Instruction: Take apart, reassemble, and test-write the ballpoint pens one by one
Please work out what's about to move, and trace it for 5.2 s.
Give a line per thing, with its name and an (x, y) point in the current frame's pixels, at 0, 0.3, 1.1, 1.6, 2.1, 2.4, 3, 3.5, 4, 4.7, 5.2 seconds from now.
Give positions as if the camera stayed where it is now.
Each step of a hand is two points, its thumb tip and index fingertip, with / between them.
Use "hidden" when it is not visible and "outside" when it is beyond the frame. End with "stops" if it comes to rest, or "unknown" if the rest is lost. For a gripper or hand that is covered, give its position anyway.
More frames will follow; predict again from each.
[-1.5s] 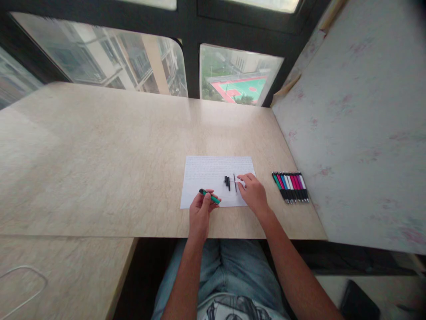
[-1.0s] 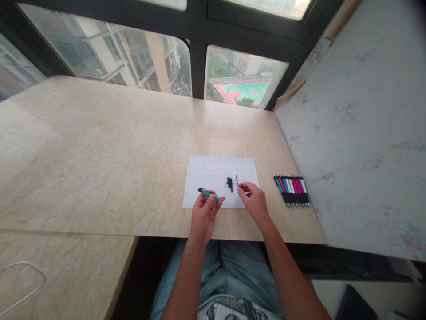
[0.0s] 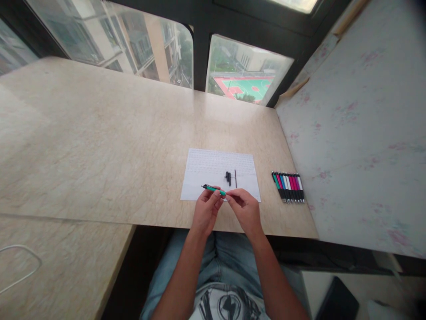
thin ink refill: (236, 179) (236, 179) (236, 179) (236, 179) (238, 176) (239, 185) (241, 196) (235, 196) stops
right hand: (228, 197)/(226, 197) (229, 198)/(224, 196) (229, 197)/(226, 197) (237, 189)/(239, 187) (243, 187)/(242, 189) (246, 195)/(246, 195) (254, 201)/(252, 201) (246, 201)/(243, 202) (238, 198)/(237, 202) (235, 178)/(233, 177) (252, 197)/(254, 197)

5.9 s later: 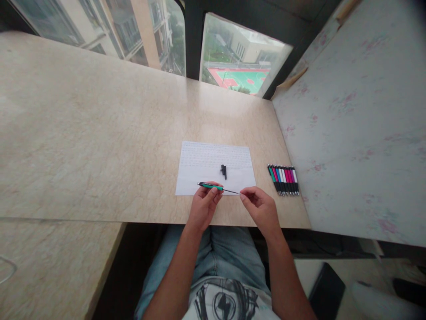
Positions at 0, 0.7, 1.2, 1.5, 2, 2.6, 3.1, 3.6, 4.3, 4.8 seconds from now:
black pen front tube: (226, 172) (226, 172) (236, 173) (247, 191) (235, 191) (239, 181) (231, 172) stops
right hand: (241, 196)/(240, 196) (228, 180)/(229, 177) (239, 179)/(239, 180) (256, 195)/(254, 193) (243, 195)/(241, 193) (245, 186)/(244, 185) (233, 175)/(233, 174) (238, 184)/(237, 185) (237, 192)/(232, 193) (236, 178)/(235, 174)

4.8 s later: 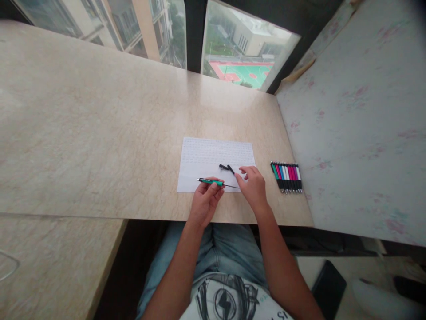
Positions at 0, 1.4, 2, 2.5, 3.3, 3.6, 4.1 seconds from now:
black pen front tube: (232, 170) (237, 185) (237, 186) (237, 185) (243, 186) (243, 185) (247, 186)
right hand: (238, 175)/(238, 171) (244, 187)/(242, 188) (245, 189)/(242, 189) (246, 188)/(242, 189) (251, 189)/(249, 188) (252, 187)/(250, 186) (256, 188)/(253, 188)

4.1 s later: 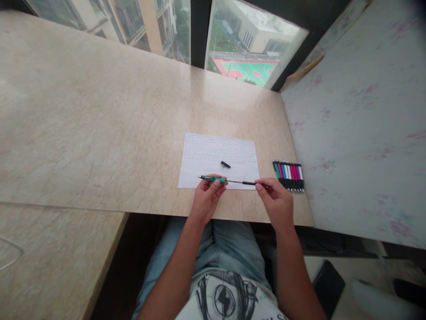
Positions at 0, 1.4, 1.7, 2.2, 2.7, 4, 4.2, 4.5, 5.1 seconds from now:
black pen front tube: (249, 183) (249, 183) (241, 183) (233, 182) (235, 184) (234, 186) (234, 185) (234, 184) (231, 183)
right hand: (257, 186)/(255, 185) (256, 186)/(255, 184) (250, 186)/(247, 184) (241, 185)/(238, 183) (242, 181)/(240, 189) (240, 185)/(241, 195) (239, 186)/(239, 189) (239, 185)/(239, 192) (234, 174)/(232, 174)

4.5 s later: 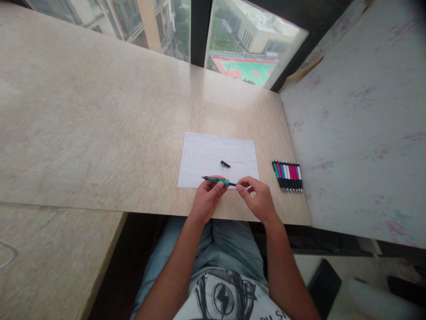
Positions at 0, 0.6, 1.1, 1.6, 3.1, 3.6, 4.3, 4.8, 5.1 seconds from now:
silver cone pen tip: (223, 166) (223, 166) hidden hidden (243, 184) stops
right hand: (238, 185)/(238, 191) (233, 174)/(231, 173) (224, 169)/(221, 169) (237, 174)/(235, 174) (245, 180)/(240, 186) (241, 183)/(240, 189) (240, 186)/(241, 186) (242, 186)/(242, 190) (253, 177)/(242, 183)

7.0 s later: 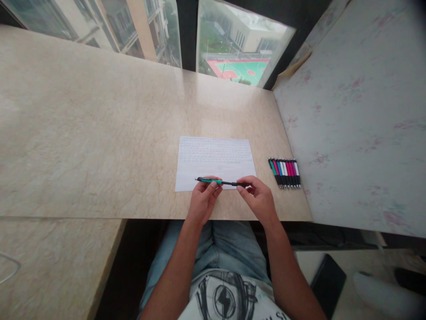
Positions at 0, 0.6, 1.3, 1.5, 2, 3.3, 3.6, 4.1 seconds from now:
black rubber grip sleeve: (242, 184) (235, 183) (235, 191) (233, 190) hidden (239, 181) (241, 182) (225, 183)
right hand: (238, 188)/(237, 184) (241, 184)/(239, 183) (237, 180)/(235, 194) (234, 184)/(232, 192) (237, 186)/(236, 188) (240, 188)/(239, 186) (242, 188)/(241, 187) (225, 189)/(222, 190)

